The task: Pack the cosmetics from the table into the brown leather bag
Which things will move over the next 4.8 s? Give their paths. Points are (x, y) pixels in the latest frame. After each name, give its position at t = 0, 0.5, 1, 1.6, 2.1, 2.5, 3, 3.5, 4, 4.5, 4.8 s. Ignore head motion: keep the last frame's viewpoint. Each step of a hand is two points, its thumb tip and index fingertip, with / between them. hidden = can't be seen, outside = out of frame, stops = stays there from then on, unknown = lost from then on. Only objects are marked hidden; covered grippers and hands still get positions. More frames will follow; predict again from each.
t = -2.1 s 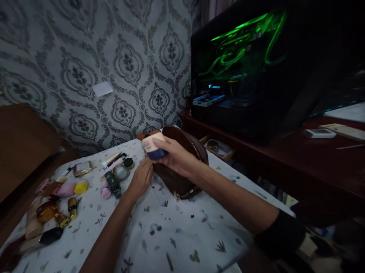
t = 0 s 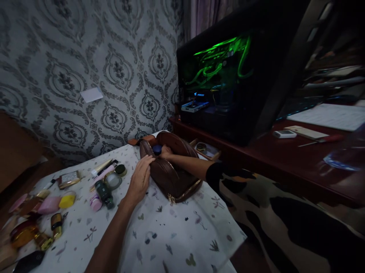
small yellow jar: (67, 200) (67, 200) (67, 200) (67, 200) (69, 200) (79, 198) (79, 198) (81, 195) (77, 196) (81, 178) (81, 176)
pink egg-shaped makeup sponge: (50, 205) (50, 205) (50, 205) (50, 205) (54, 205) (57, 205) (61, 205) hidden hidden hidden (77, 188)
left hand: (149, 167)/(156, 159) (150, 167)/(156, 158) (149, 179)/(149, 164) (98, 194)/(99, 187) (61, 196)/(46, 194) (71, 186)/(71, 178) (58, 195)/(53, 191) (78, 197)/(77, 191) (83, 199)/(75, 191) (83, 173)/(81, 172) (79, 194)/(75, 186)

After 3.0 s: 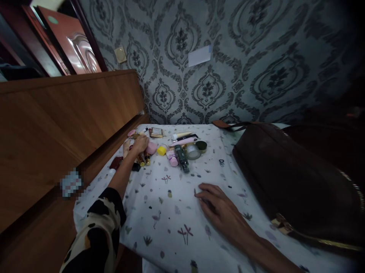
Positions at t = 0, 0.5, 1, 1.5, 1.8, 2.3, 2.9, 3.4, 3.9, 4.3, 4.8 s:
dark red cream jar: (142, 141) (142, 141) (142, 141) (142, 141) (142, 141) (142, 141) hidden hidden hidden (158, 153) (158, 163)
small yellow jar: (162, 150) (166, 149) (165, 148) (170, 136) stops
pink egg-shaped makeup sponge: (151, 148) hidden hidden hidden (164, 142) (163, 138) (167, 139) stops
left hand: (151, 140)/(148, 136) (164, 149)/(163, 145) (165, 152)/(161, 143) (170, 133)/(167, 131) (162, 147)/(161, 140) (158, 135)/(156, 132) (153, 146)/(152, 142) (156, 148)/(153, 142) (157, 149)/(156, 144) (154, 146)/(156, 150) (158, 151)/(161, 156)

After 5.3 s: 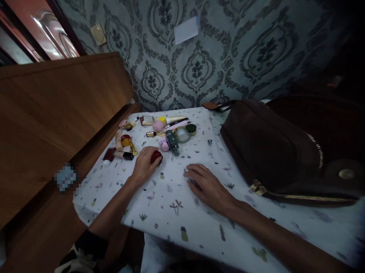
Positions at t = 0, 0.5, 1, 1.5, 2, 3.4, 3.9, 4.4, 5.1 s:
dark red cream jar: (156, 158) (156, 163) (167, 166) (182, 169) (193, 173) (205, 166) (206, 170) (222, 158) outside
left hand: (161, 156)/(160, 150) (155, 152)/(160, 156) (166, 160)/(165, 158) (176, 164)/(179, 158) (180, 149)/(186, 145) (199, 159)/(200, 156) (197, 159)/(198, 155) (196, 136)/(207, 137) (272, 132)/(294, 130)
right hand: (190, 180)/(184, 177) (190, 180)/(184, 178) (191, 177)/(184, 171) (187, 178)/(184, 165) (185, 179)/(187, 158) (210, 152)/(199, 165) (208, 159)/(198, 163) (201, 168)/(209, 149) (352, 101)/(354, 91)

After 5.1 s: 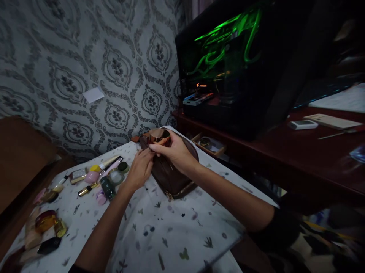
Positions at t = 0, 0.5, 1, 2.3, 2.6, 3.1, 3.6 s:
dark red cream jar: (160, 139) (165, 150) hidden hidden (159, 153) stops
left hand: (152, 159)/(161, 153) (149, 162)/(157, 159) stops
right hand: (150, 146)/(156, 137) (162, 157)/(165, 149) (169, 161)/(165, 153) unknown

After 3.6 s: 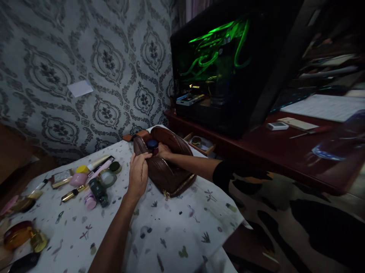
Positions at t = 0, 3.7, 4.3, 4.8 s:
left hand: (145, 161)/(154, 158) (144, 161)/(153, 157) (146, 160)/(150, 151) (129, 174)/(128, 164)

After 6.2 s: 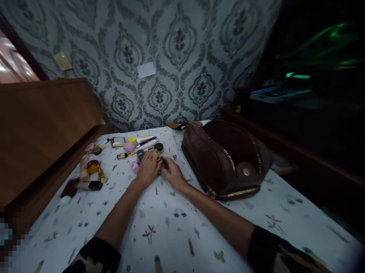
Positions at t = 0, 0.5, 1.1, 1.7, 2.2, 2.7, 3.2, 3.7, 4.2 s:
left hand: (160, 161)/(161, 156) (164, 158)/(161, 157) (165, 155)/(162, 157) (149, 142)/(156, 143) (146, 142)/(156, 145) (149, 145)/(159, 149) (151, 148)/(162, 154) (145, 148)/(159, 157) (154, 147)/(161, 155)
right hand: (162, 168)/(158, 157) (161, 169)/(159, 156) (159, 171)/(161, 157) (160, 169)/(160, 153) (160, 167)/(160, 154) (168, 153)/(162, 155) (170, 152)/(163, 158) (168, 154)/(161, 159) (167, 154)/(158, 158)

